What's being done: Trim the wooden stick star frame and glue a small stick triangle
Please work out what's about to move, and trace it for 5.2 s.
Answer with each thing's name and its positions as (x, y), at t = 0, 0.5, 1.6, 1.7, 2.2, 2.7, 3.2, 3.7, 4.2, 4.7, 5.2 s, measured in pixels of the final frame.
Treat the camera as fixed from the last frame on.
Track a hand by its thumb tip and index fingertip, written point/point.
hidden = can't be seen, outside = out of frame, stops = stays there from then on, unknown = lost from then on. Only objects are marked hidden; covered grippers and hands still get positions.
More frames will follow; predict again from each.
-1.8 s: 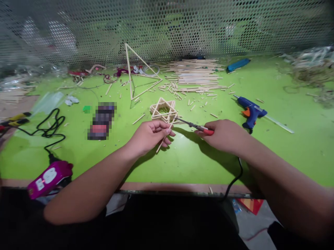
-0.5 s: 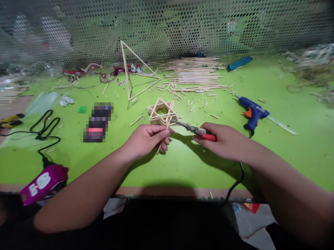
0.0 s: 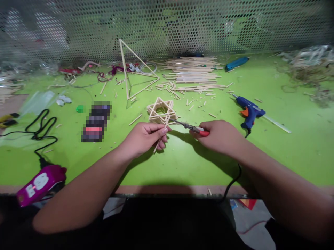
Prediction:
thin wooden stick: (162, 135) (161, 135) (163, 134) (163, 135) (162, 130) (164, 129) (165, 130) (164, 127) (165, 129) (163, 128) (166, 128)
left hand: (173, 131)/(170, 134) (173, 130)/(170, 132) (175, 130)/(171, 134) (176, 130)/(171, 135) (170, 124)/(169, 129) (171, 127)/(171, 134) (173, 128)/(172, 135) (171, 125)/(170, 133) (174, 128)/(176, 136) (171, 125)/(171, 132) (173, 128)/(178, 135)

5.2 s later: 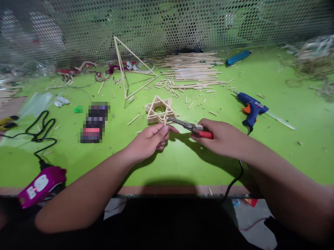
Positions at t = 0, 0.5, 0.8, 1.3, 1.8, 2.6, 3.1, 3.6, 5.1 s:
left hand: (172, 128)/(177, 134) (171, 125)/(175, 132) (169, 123)/(169, 130) (172, 125)/(173, 133) (173, 126)/(174, 133) (171, 123)/(172, 131) stops
right hand: (193, 137)/(202, 136) (194, 132)/(203, 138) (195, 129)/(205, 134) (192, 136)/(202, 137) (192, 137)/(203, 139) (195, 137)/(203, 138) (193, 136)/(202, 138) (197, 134)/(202, 137) (190, 136)/(201, 137)

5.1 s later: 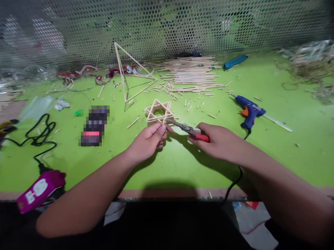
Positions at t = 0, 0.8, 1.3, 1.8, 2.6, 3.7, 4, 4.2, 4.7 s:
red-handled pruning shears: (193, 132) (193, 131) (197, 125) (196, 117) stops
thin wooden stick: (162, 127) (162, 127) (163, 128) (171, 137) (176, 140) (182, 142) (178, 140) (173, 138) (164, 129)
left hand: (170, 126)/(172, 134) (168, 125)/(171, 133) (169, 127)/(169, 134) (172, 137)/(173, 141) (178, 141)/(177, 145) (182, 146)/(181, 152) (180, 139)/(178, 150) (177, 134)/(175, 145) (172, 128)/(173, 133)
right hand: (190, 139)/(201, 140) (193, 136)/(200, 140) (194, 131)/(204, 134) (195, 127)/(194, 124) (183, 139)/(181, 140) (183, 144)/(185, 143) (185, 142)/(185, 145) (185, 144)/(184, 145) (185, 149)/(182, 151)

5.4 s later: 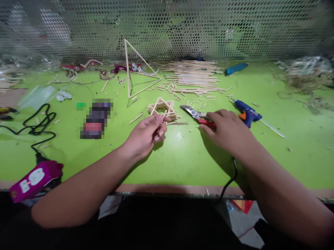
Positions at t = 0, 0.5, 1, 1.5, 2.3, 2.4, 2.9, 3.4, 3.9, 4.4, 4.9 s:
red-handled pruning shears: (199, 117) (199, 117) (199, 117) (199, 117) (204, 117) (206, 118) (216, 101) (200, 125) (196, 129) (198, 131) (196, 133)
thin wooden stick: (161, 124) (175, 136) (178, 138) (173, 130) (172, 131) (171, 131) (181, 157) (159, 118) (165, 120) (166, 123) (167, 125)
left hand: (165, 115)/(168, 122) (180, 132)/(180, 137) (184, 136)/(180, 140) (178, 128)/(175, 129) (178, 132)/(172, 129) (178, 132)/(172, 129) (182, 157)/(184, 158) (163, 119)/(160, 116) (167, 123)/(163, 121) (171, 126)/(165, 124) (173, 128)/(167, 125)
right hand: (200, 124)/(204, 120) (185, 137)/(184, 127) (186, 141)/(184, 143) (205, 123)/(206, 131) (213, 126)/(212, 123) (215, 124)/(215, 123) (212, 118)/(212, 123) (199, 136)/(195, 135) (197, 139)/(193, 139) (200, 141)/(199, 131) (192, 140)/(200, 143)

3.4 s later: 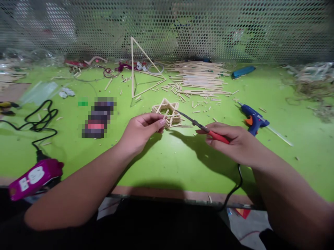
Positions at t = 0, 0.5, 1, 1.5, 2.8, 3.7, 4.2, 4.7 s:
red-handled pruning shears: (206, 130) (202, 133) stops
thin wooden stick: (163, 120) (169, 123) (170, 126) stops
left hand: (168, 121)/(165, 118) (172, 126)/(168, 123) (176, 130)/(169, 127) stops
right hand: (205, 140)/(200, 139) (203, 144)/(198, 144) (205, 146)/(204, 136) (197, 145)/(204, 147) (202, 145)/(202, 140) (200, 143)/(202, 137) (200, 144)/(201, 139) (201, 143)/(206, 144)

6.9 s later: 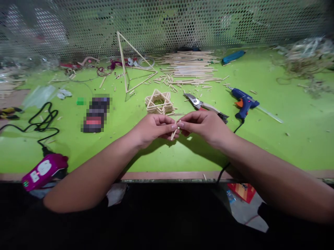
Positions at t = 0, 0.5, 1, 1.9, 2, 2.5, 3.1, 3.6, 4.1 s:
red-handled pruning shears: (201, 106) (201, 106) (201, 106) (201, 106) (199, 106) (207, 99) (192, 120) stops
thin wooden stick: (175, 131) (177, 127) (176, 128) (169, 128) (167, 128) (162, 125) (161, 118) stops
short wooden stick: (173, 134) (178, 129) (177, 129) (170, 128) (167, 129) (162, 125) (161, 119) stops
left hand: (183, 127)/(176, 128) (182, 132)/(178, 128) (182, 133)/(178, 131) (177, 128)/(171, 128) (174, 127)/(168, 127) (169, 125)/(163, 125) (164, 123)/(162, 123) stops
right hand: (174, 127)/(177, 125) (175, 129)/(176, 128) (176, 130)/(176, 132) (208, 114)/(212, 112) (210, 118)/(213, 117) (215, 111)/(222, 111) (204, 128)/(193, 125) (202, 130)/(193, 128) (201, 130)/(192, 127)

